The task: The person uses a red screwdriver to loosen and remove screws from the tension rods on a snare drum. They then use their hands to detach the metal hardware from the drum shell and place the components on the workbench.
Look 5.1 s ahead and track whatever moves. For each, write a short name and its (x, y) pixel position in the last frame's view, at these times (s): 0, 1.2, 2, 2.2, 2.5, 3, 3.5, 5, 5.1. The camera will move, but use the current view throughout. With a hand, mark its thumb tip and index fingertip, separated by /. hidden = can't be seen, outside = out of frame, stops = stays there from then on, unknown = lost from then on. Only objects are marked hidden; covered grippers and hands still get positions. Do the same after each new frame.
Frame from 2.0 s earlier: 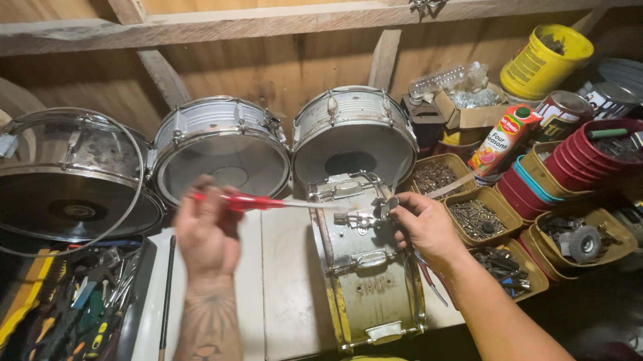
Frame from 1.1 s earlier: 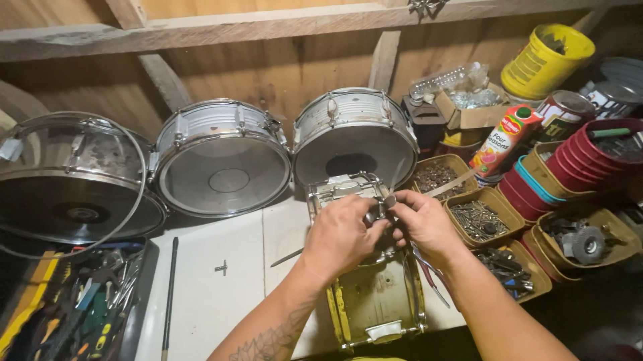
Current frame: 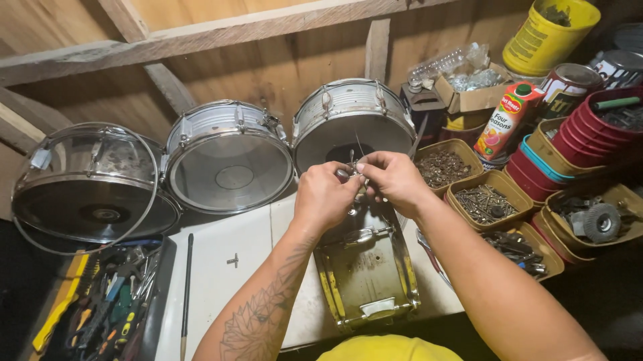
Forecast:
right hand: (358, 168)/(359, 167) (360, 166)/(360, 167) (358, 166)/(362, 169) (358, 167)/(359, 166) (359, 169)/(359, 162) (358, 168)/(363, 156) stops

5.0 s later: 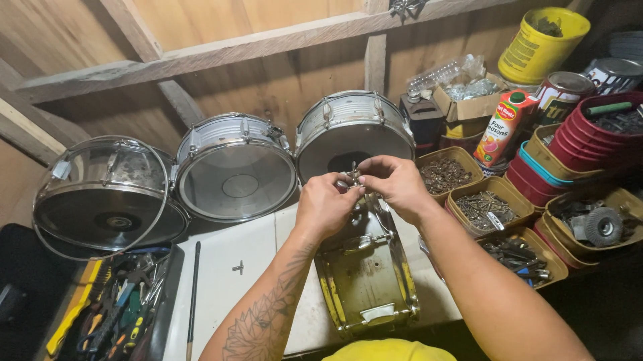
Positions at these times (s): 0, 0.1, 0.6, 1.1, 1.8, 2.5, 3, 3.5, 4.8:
red screwdriver: (344, 185) (344, 185) (345, 186) (345, 187) (345, 187) (349, 190) (352, 201) (354, 205) (343, 200)
left hand: (361, 191)/(353, 183) (362, 191)/(354, 184) (363, 192)/(355, 184) (364, 193)/(354, 185) (362, 193)/(355, 185) (366, 197)/(358, 188) (373, 216)/(366, 199) (372, 217)/(370, 209) (359, 204)/(359, 199)
right hand: (357, 181)/(360, 164) (360, 181)/(362, 164) (359, 177)/(364, 161) (363, 183)/(362, 173) (382, 175)/(383, 165) (367, 186)/(367, 187) (372, 202)/(370, 201) (374, 205)/(372, 207) (368, 198)/(365, 198)

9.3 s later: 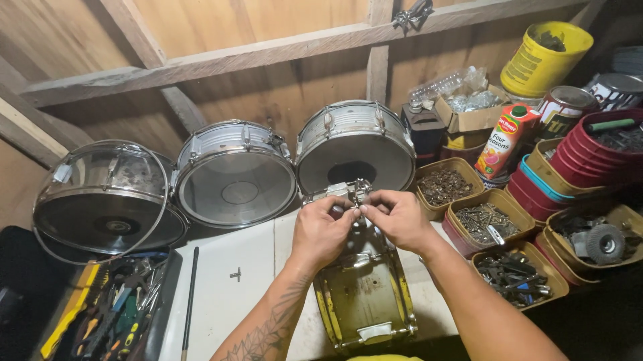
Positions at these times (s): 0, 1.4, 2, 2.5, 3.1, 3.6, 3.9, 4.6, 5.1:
right hand: (364, 206)/(361, 205) (364, 213)/(361, 205) (362, 212)/(360, 208) (366, 207)/(363, 211) (368, 210)/(363, 202) (363, 210)/(365, 213) (364, 217)/(363, 206) (369, 208)/(365, 205) (388, 196)/(382, 195)

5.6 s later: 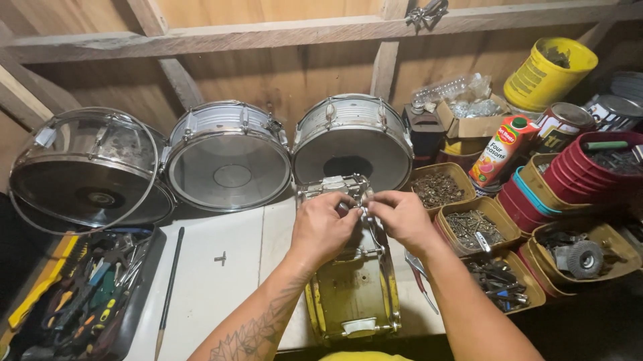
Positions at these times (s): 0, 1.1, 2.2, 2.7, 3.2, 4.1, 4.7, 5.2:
red screwdriver: (344, 208) (316, 194) (222, 268) (252, 240) stops
yellowish metal snare drum: (352, 265) (349, 265) (334, 255) (334, 255) (334, 255) (350, 260) (352, 257) (353, 256)
left hand: (357, 210)/(357, 205) (335, 208)/(337, 191) (248, 275)/(259, 281) (210, 252)/(222, 270) (220, 286)/(220, 287) (346, 201)/(348, 176) (330, 201)/(330, 185) (337, 193)/(337, 174)
right hand: (365, 206)/(364, 199) (365, 211)/(359, 208) (321, 265)/(317, 264) (251, 255)/(233, 239) (422, 260)/(415, 259) (352, 209)/(351, 185) (348, 210)/(346, 184) (349, 198)/(344, 189)

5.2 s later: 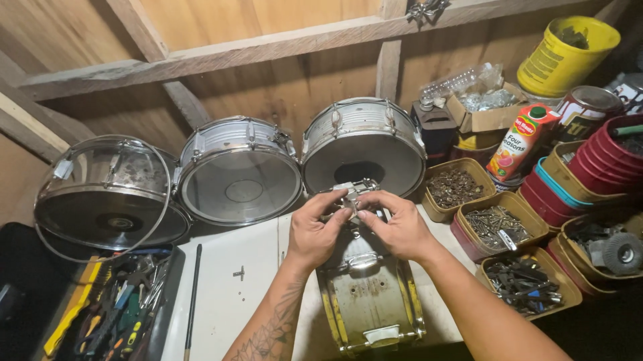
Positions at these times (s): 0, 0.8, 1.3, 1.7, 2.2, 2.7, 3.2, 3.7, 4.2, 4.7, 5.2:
left hand: (347, 207)/(345, 188) (352, 207)/(349, 185) (345, 209)/(349, 188) (350, 220)/(351, 214) (349, 222)/(351, 213) (356, 229)/(352, 226) stops
right hand: (361, 211)/(355, 203) (367, 206)/(369, 214) stops

